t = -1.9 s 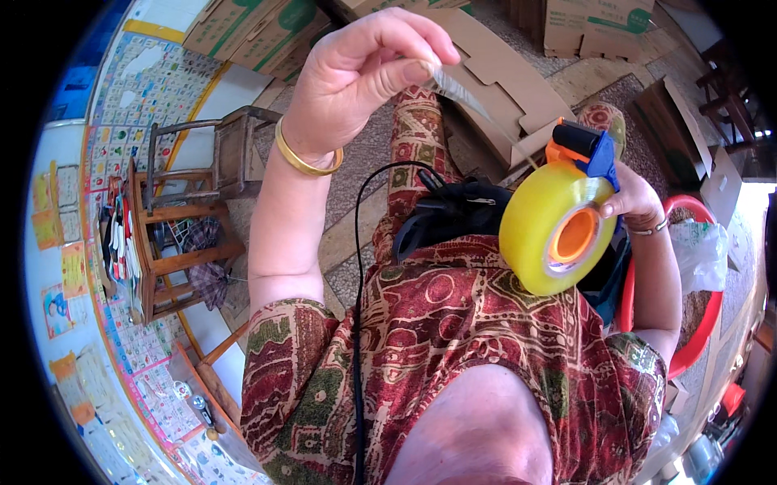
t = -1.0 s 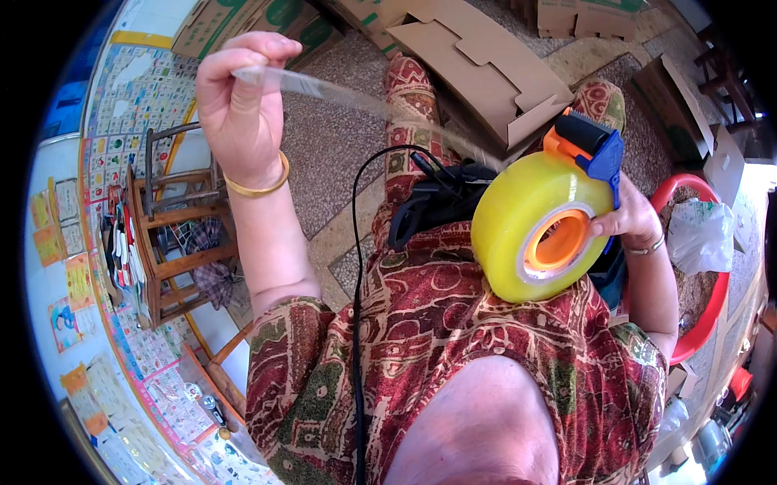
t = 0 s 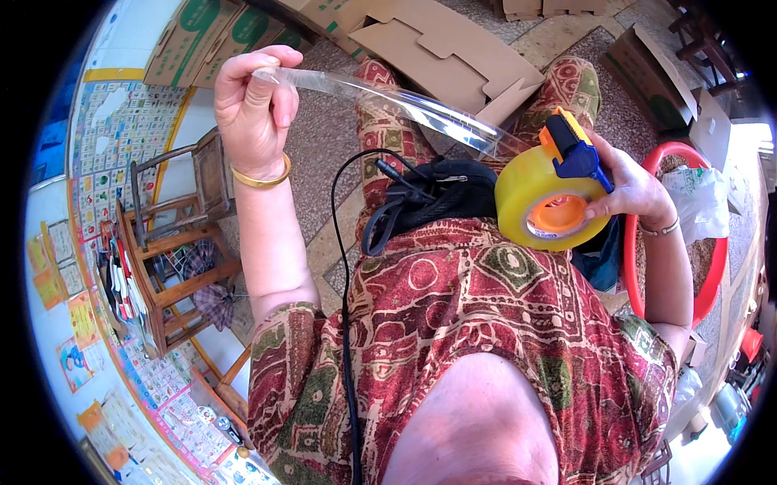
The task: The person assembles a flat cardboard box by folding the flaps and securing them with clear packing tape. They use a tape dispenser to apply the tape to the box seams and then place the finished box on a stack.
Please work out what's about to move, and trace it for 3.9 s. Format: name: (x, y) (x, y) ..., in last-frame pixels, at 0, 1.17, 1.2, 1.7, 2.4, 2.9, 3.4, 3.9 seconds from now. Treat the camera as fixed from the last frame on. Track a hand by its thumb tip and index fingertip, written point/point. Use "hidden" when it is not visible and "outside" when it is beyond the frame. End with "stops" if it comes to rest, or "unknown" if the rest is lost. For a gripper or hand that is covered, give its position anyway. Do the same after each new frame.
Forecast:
tape dispenser with yellow tape roll: (552, 188) (590, 199) (587, 196) (582, 204) (582, 195) (582, 211) (574, 204) (573, 201)
strip of clear packing tape: (395, 99) (438, 103) (436, 99) (401, 89) (399, 83) (427, 103) (412, 101) (406, 105)
left hand: (254, 80)/(267, 62) (316, 63)/(332, 53) (319, 60)/(334, 50) (245, 58)/(253, 41) (236, 60)/(241, 49) (298, 48)/(310, 40) (291, 61)/(306, 52) (303, 66)/(313, 60)
right hand: (585, 217)/(565, 133) (608, 213)/(600, 147) (607, 213)/(600, 148) (607, 228)/(593, 155) (602, 221)/(597, 150) (596, 215)/(582, 157) (594, 210)/(595, 157) (583, 168)/(566, 144)

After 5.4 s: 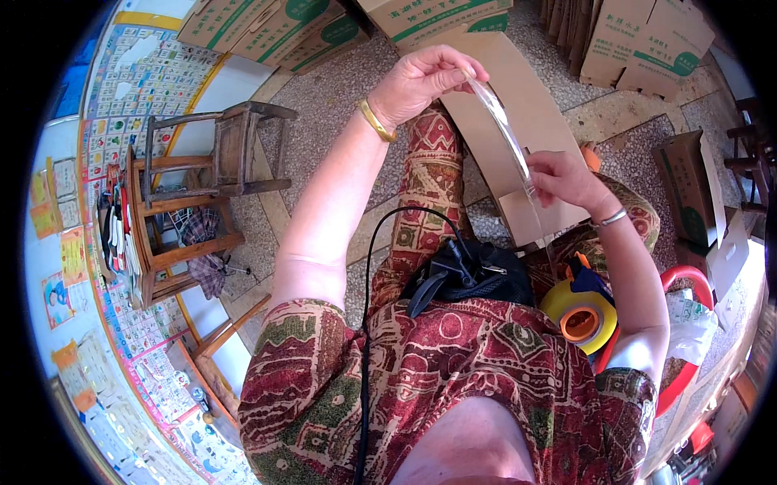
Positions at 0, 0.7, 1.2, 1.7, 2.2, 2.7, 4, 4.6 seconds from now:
brown cardboard box: (516, 131) (516, 131) (516, 131) (516, 131) (516, 131) (514, 136) (534, 181) (532, 191)
strip of clear packing tape: (512, 148) (515, 161) (516, 160) (518, 164) (527, 185) (535, 184) (586, 193) (543, 191)
left hand: (460, 75)/(472, 74) (464, 77)/(478, 75) (469, 78)/(483, 75) (461, 96)/(475, 75) (463, 80)/(454, 55) (468, 88)/(453, 51) (489, 133)/(467, 93) (518, 160)/(493, 110)
right hand: (529, 177)/(522, 172) (542, 145)/(508, 151) (521, 142)/(503, 138) (523, 145)/(514, 143) (534, 142)/(524, 138) (546, 138)/(536, 134) (606, 147)/(594, 144) (550, 146)/(540, 142)

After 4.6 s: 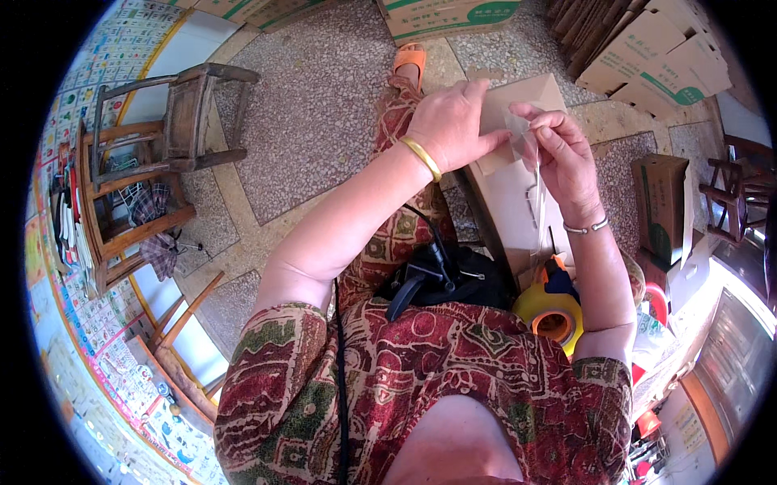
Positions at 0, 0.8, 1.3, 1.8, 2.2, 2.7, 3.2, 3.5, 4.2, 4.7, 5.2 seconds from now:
strip of clear packing tape: (532, 176) (516, 197) (507, 185) (500, 163) (503, 150) (494, 153) (493, 149) (497, 148) (506, 142) (507, 137) (507, 135)
left hand: (503, 137)/(481, 80) (477, 121)/(493, 95) (498, 112)/(501, 104) (474, 85)/(466, 89) (465, 74)/(457, 74) (460, 54)/(449, 54) (459, 50)/(449, 52) (458, 50)/(450, 52) (453, 48)/(443, 50) (454, 44)/(445, 45) (455, 43)/(444, 45)
right hand: (545, 129)/(536, 123) (524, 162)/(514, 158) (516, 165)/(509, 163) (506, 137)/(495, 130) (516, 147)/(509, 121) (525, 209)/(513, 205) (511, 191)/(503, 196) (527, 188)/(519, 188) (526, 180)/(517, 181) (529, 175)/(521, 185) (533, 165)/(520, 168)

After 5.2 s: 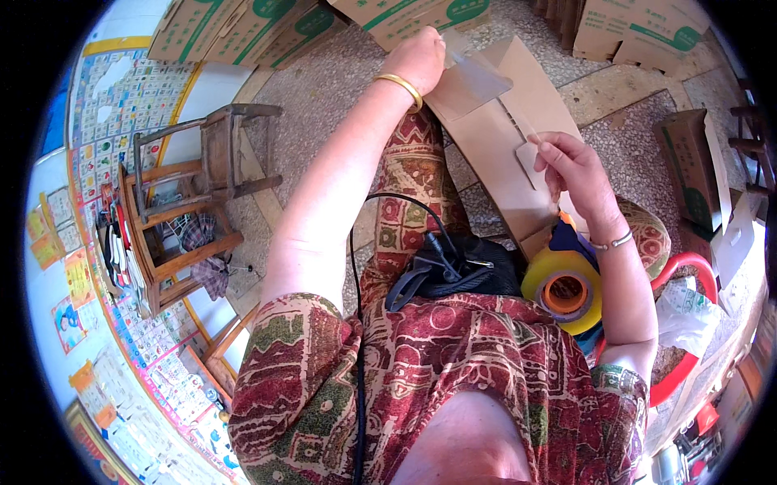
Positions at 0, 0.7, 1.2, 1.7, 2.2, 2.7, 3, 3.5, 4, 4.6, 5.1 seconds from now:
tape dispenser with yellow tape roll: (562, 284) (562, 284) (562, 284) (562, 284) (562, 284) (562, 284) (562, 284) (562, 284) (562, 284) (574, 261) (584, 256)
brown cardboard box: (510, 138) (510, 138) (510, 138) (510, 138) (510, 138) (510, 138) (510, 138) (510, 138) (523, 141) (526, 139) (534, 139)
strip of clear packing tape: (510, 121) (508, 128) (507, 127) (502, 127) (497, 111) (495, 112) (496, 115) (533, 135) stops
left hand: (443, 42)/(435, 48) (449, 53)/(442, 56) (451, 49)/(445, 51) (460, 53)/(449, 57) (459, 55)/(444, 51) (452, 56)/(446, 53) (453, 58)/(450, 56) (453, 42)/(446, 33) (495, 79)/(468, 33) (500, 67)/(473, 24) (519, 66)/(493, 22)
right hand: (541, 146)/(531, 153) (540, 152)/(539, 159) (536, 159)/(536, 157) (537, 166)/(542, 136) (508, 172)/(502, 128) (508, 172)/(501, 130) (513, 177)/(503, 134) (511, 180)/(496, 146) (561, 241)/(560, 189) (592, 249)/(592, 206) (611, 257)/(624, 206)

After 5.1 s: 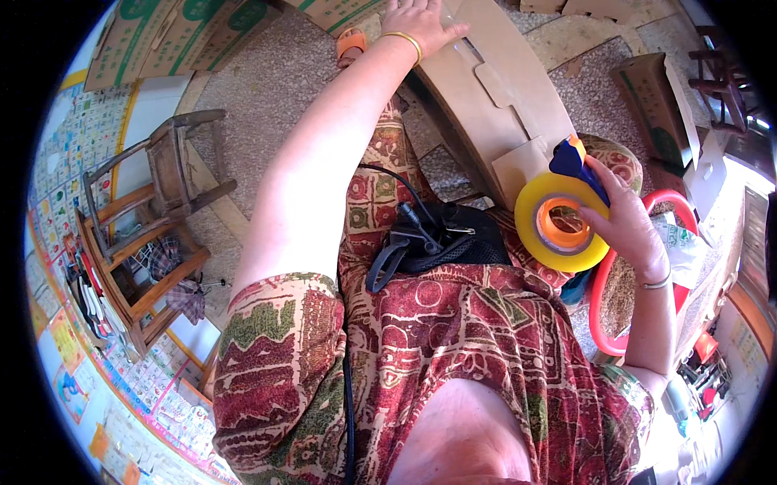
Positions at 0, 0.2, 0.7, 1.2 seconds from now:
tape dispenser with yellow tape roll: (563, 213) (560, 207) (541, 206) (549, 199)
brown cardboard box: (493, 95) (486, 92) (473, 88) (468, 81)
left hand: (464, 26)/outside (457, 31)/outside (436, 28)/outside (441, 37)/(418, 4)
right hand: (587, 209)/(594, 156) (577, 199)/(581, 152) (559, 218)/(576, 163) (562, 210)/(585, 163)

